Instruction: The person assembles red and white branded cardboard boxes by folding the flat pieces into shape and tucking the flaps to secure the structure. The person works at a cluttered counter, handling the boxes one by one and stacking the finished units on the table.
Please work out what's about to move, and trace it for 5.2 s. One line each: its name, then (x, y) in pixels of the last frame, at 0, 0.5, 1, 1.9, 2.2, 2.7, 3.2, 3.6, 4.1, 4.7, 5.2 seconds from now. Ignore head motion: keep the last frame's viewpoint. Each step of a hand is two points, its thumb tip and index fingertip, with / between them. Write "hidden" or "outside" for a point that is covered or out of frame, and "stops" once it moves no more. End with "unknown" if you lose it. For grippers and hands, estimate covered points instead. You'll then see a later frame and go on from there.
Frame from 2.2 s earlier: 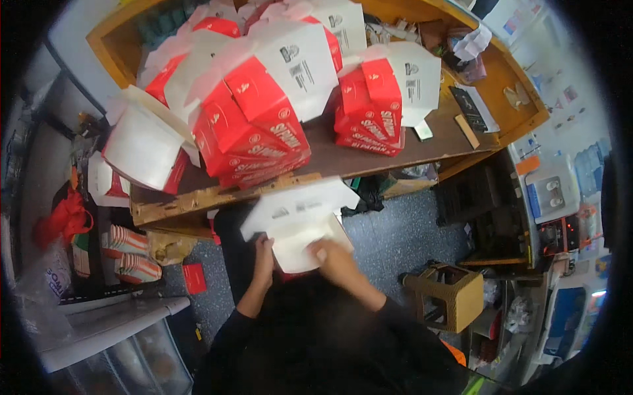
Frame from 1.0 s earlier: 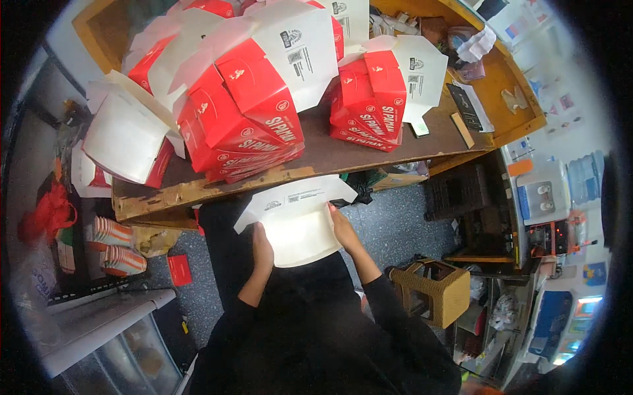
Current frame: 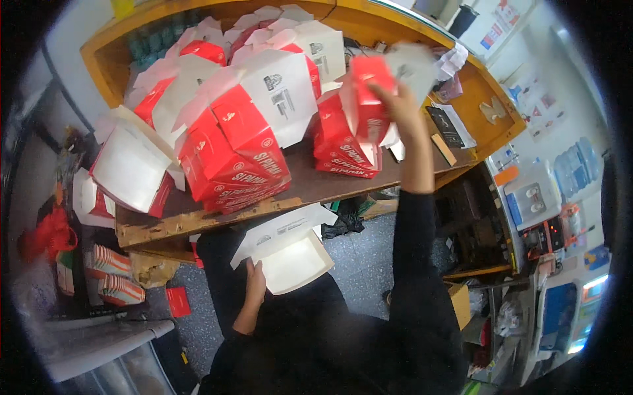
red and white cardboard box: (292, 257) (287, 235) (283, 236) (278, 238) (285, 238) (286, 239) (297, 254) (304, 260) (300, 260) (301, 257) (299, 262)
red and white cardboard box: (384, 87) (300, 257) (299, 250) (298, 250) (295, 253) (298, 252) (303, 250) (299, 247) (290, 248) (295, 245) (305, 251)
left hand: (258, 262)/(252, 254) (275, 262)/(260, 250) (274, 267)/(260, 253) (273, 265)/(261, 253) (269, 265)/(257, 256) (266, 269)/(259, 258) (270, 267)/(267, 260) (272, 260)/(271, 255) (264, 265)/(262, 256) (274, 272)/(266, 259) (273, 272)/(267, 259)
right hand: (375, 89)/(377, 86) (291, 279)/(297, 264) (281, 278)/(287, 267) (275, 280)/(280, 267) (276, 279)/(282, 268) (279, 280)/(283, 272) (287, 278)/(289, 276) (277, 265)/(285, 262) (279, 281)/(270, 258) (283, 281)/(277, 271) (290, 283)/(287, 253)

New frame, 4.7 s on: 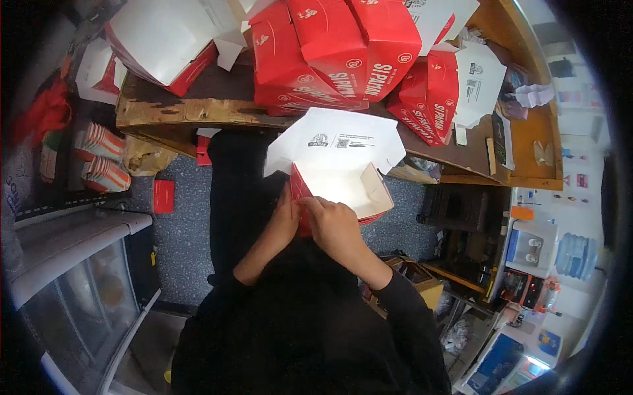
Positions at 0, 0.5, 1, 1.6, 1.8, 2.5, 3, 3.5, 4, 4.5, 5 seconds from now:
red and white cardboard box: (331, 193) (332, 199) (332, 200) (337, 216) (338, 216) (329, 206) (321, 203) (319, 209) (329, 211) (329, 201) (322, 197)
red and white cardboard box: (338, 180) (345, 189) (344, 200) (347, 212) (345, 215) (336, 205) (323, 205) (321, 212) (339, 207) (335, 194) (327, 191)
left hand: (296, 199)/(289, 180) (300, 201)/(295, 183) (313, 213)/(307, 188) (330, 231)/(314, 187) (330, 248)/(317, 183) (307, 254)/(295, 180) (302, 216)/(277, 182) (308, 236)/(277, 184) (326, 270)/(316, 176) (321, 248)/(292, 174) (311, 246)/(279, 182)
right hand: (310, 216)/(307, 202) (317, 220)/(327, 185) (327, 211)/(334, 185) (336, 207)/(344, 195) (330, 207)/(339, 193) (339, 204)/(337, 200) (364, 194)/(359, 192) (362, 204)/(359, 201) (360, 212)/(354, 208) (361, 216)/(366, 196) (331, 244)/(322, 217)

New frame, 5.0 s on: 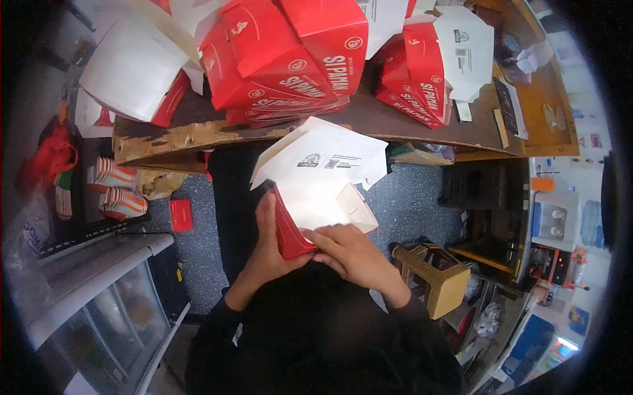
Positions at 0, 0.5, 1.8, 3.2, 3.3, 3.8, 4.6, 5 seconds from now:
red and white cardboard box: (315, 202) (308, 191) (313, 179) (327, 195) (331, 192) (331, 192) (303, 197) (270, 197)
red and white cardboard box: (318, 196) (309, 183) hidden hidden hidden hidden hidden hidden
red and white cardboard box: (438, 59) (438, 59) (334, 205) (340, 193) (339, 186) (339, 185) (306, 191) (273, 192)
left hand: (311, 253)/(270, 194) (280, 221)/(259, 186) (300, 201)/(292, 185) (300, 204)/(295, 187) (298, 199)/(295, 185) (301, 203)/(289, 185) (260, 205)/(257, 188) (234, 214)/(232, 193)
right hand: (328, 249)/(316, 224) (359, 200)/(349, 191) (304, 241)/(315, 219) (308, 218)/(315, 210) (306, 216)/(313, 200) (316, 216)/(316, 199) (347, 209)/(366, 188) (256, 256)/(258, 235)

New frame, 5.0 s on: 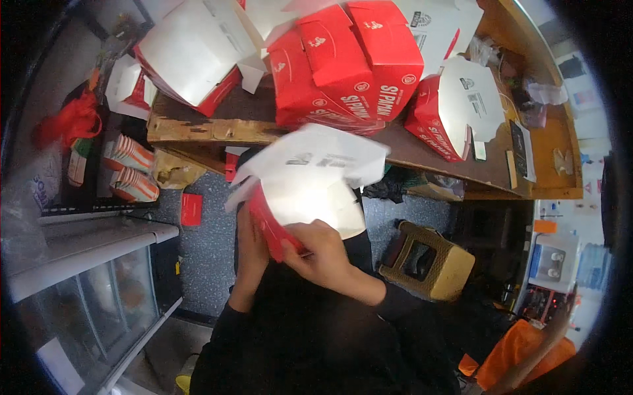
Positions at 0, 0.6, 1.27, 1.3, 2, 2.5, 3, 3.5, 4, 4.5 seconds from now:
red and white cardboard box: (297, 202) (239, 227) (273, 162) (281, 173) (314, 199) (295, 226) (288, 223) (301, 210) (310, 206) (309, 202)
red and white cardboard box: (309, 196) (458, 229) (444, 231) (443, 231) (419, 234) (361, 244) (322, 216) (322, 211) (314, 200) (318, 200)
left hand: (261, 213)/(260, 193) (202, 260)/(196, 228) (225, 218)/(193, 187) (240, 225)/(204, 189) (301, 224)/(295, 225) (266, 228)/(245, 204) (281, 226)/(263, 204) (279, 225)/(267, 208) (277, 225)/(268, 213) (283, 224)/(269, 210)
right hand: (281, 253)/(286, 233) (461, 284)/(475, 249) (364, 247)/(366, 235) (361, 258)/(368, 235) (400, 306)/(427, 265) (352, 282)/(375, 251) (298, 240)/(313, 220) (294, 237)/(305, 227) (285, 231)/(291, 217) (289, 234)/(291, 219)

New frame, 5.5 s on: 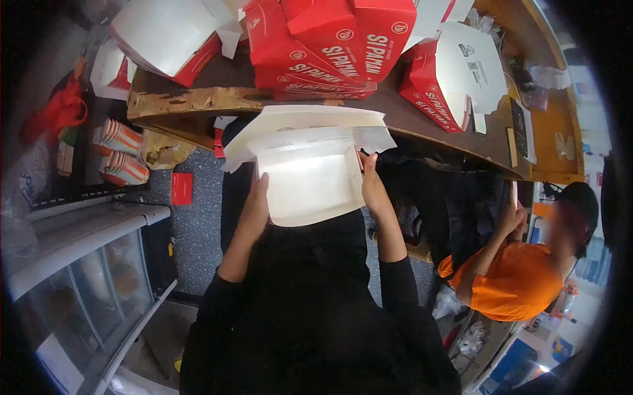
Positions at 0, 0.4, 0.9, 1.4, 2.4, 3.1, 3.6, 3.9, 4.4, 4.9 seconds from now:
red and white cardboard box: (309, 176) (302, 174) (305, 179) (313, 174) (327, 178) (330, 183) (331, 177) (327, 187) (324, 178) (331, 177)
red and white cardboard box: (311, 180) (304, 178) (306, 182) (315, 176) (328, 184) (335, 189) (336, 183) (332, 193) hidden hidden
red and white cardboard box: (450, 79) (450, 79) (450, 79) (450, 79) (450, 79) (527, 99) (525, 137) (500, 240) (343, 182) (350, 182)
left hand: (261, 175)/(266, 168) (251, 170)/(262, 170) (256, 175)/(257, 176) (233, 173)/(261, 173) (300, 194)/(278, 164) (295, 187)/(282, 174) (297, 188)/(283, 167) (290, 204)/(279, 182) (295, 201)/(280, 177) (298, 202)/(290, 179)
right hand: (365, 155)/(351, 149) (356, 154)/(350, 156) (357, 162)/(349, 162) (358, 168)/(350, 166) (378, 177)/(377, 170) (523, 110)/(530, 96) (508, 154)/(523, 136) (497, 304)/(513, 268) (301, 225)/(311, 207) (314, 221)/(322, 214)

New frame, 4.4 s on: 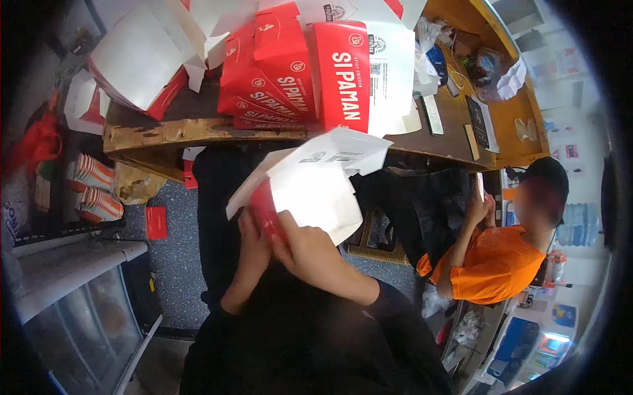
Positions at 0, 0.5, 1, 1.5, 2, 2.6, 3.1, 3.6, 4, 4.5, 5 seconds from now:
red and white cardboard box: (292, 197) (298, 196) (300, 198) (302, 191) (305, 196) (303, 197) (302, 205) (315, 211) (322, 218) (319, 216) (317, 212)
red and white cardboard box: (309, 197) (317, 197) (319, 198) (312, 187) (315, 194) (316, 197) (318, 204) (330, 208) (334, 217) (331, 212) (327, 212)
left hand: (267, 222)/(250, 201) (270, 222)/(260, 203) (272, 220)/(261, 202) (270, 208)/(254, 189) (282, 227)/(260, 201) (292, 232)/(260, 200) (279, 221)/(260, 196) (280, 223)/(274, 204) (286, 224)/(275, 203) (297, 233)/(272, 204) (299, 247)/(271, 201)
right hand: (274, 242)/(282, 224) (287, 238)/(293, 230) (292, 236)/(294, 228) (283, 231)/(283, 206) (293, 234)/(291, 205) (297, 237)/(293, 203) (288, 200)/(297, 189) (295, 200)/(299, 194) (300, 212)/(303, 198) (303, 240)/(309, 222) (296, 243)/(294, 226)

